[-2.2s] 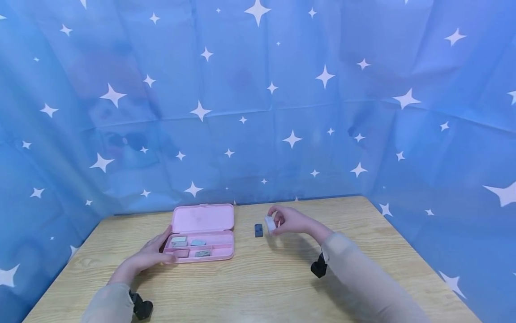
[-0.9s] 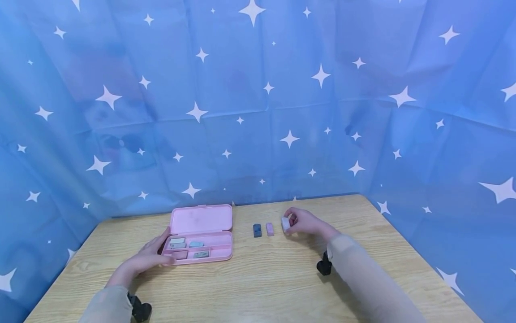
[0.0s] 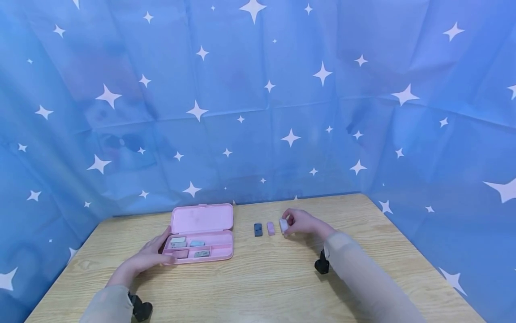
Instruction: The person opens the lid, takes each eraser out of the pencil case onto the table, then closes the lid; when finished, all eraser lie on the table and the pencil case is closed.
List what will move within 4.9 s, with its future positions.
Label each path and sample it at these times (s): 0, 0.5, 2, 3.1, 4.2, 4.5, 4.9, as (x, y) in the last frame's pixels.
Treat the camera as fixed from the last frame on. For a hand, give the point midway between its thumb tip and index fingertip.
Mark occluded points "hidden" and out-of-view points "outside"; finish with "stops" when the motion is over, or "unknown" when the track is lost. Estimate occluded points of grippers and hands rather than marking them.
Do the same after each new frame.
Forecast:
light blue eraser: (198, 243) (198, 243) (198, 243) (197, 243) (213, 232) (220, 234) (234, 222)
right hand: (289, 227) (289, 227) (208, 237) (203, 243) (219, 233) (226, 234) (239, 223)

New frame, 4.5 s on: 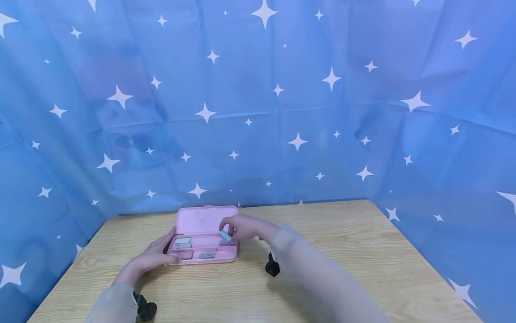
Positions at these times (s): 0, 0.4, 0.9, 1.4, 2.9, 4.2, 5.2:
light blue eraser: (225, 236) (239, 224) (263, 223) (284, 224) (301, 230) stops
right hand: (231, 236) (245, 226) (269, 224) (290, 225) (309, 231) (307, 225) (236, 234)

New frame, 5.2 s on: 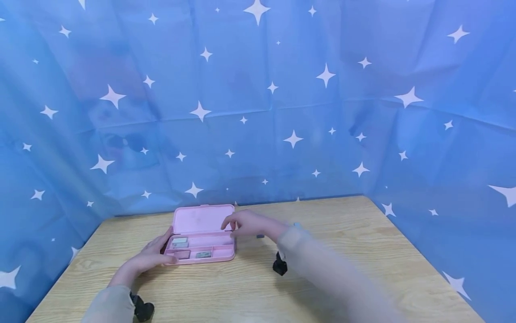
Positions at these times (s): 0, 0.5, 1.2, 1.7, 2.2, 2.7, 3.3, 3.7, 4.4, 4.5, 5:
gray patterned eraser: (203, 255) (203, 255) (203, 255) (202, 254) (201, 254) (201, 253) (217, 237) (229, 239) (252, 238) (254, 238) (261, 241)
right hand: (232, 233) (208, 245) (204, 256) (206, 256) (206, 254) (206, 253) (220, 236) (234, 236) (257, 233) (260, 233) (266, 238)

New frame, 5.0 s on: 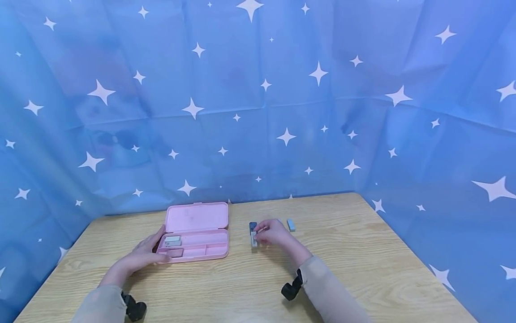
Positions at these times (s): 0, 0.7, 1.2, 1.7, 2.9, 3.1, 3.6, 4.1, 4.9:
right hand: (260, 235) (261, 241) (261, 241) (260, 241) (243, 228) (229, 230) (199, 240) (185, 250) (180, 254)

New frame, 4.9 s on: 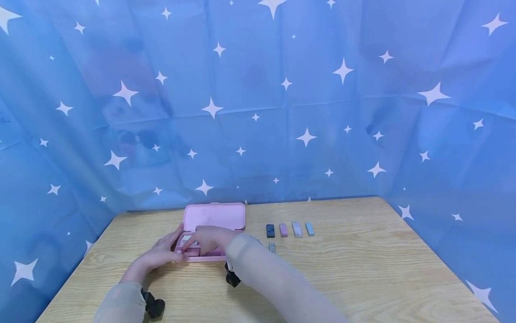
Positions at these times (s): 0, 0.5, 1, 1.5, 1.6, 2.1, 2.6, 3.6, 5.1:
dusty pink eraser: (192, 252) (193, 251) (194, 248) (215, 243) (217, 242) (225, 239) (246, 236) (281, 239) (286, 248)
right hand: (198, 254) (199, 253) (201, 249) (221, 243) (223, 242) (231, 241) (251, 237) (288, 242) (293, 251)

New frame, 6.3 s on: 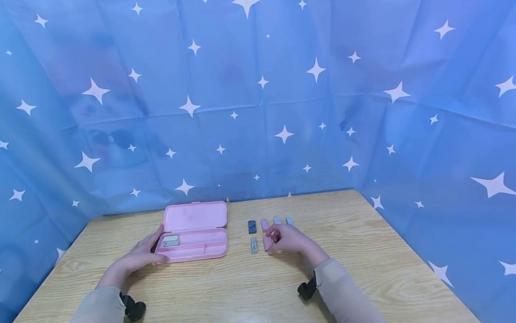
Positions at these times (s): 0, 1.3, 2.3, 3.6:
right hand: (273, 244) (201, 227) (180, 239) (178, 241)

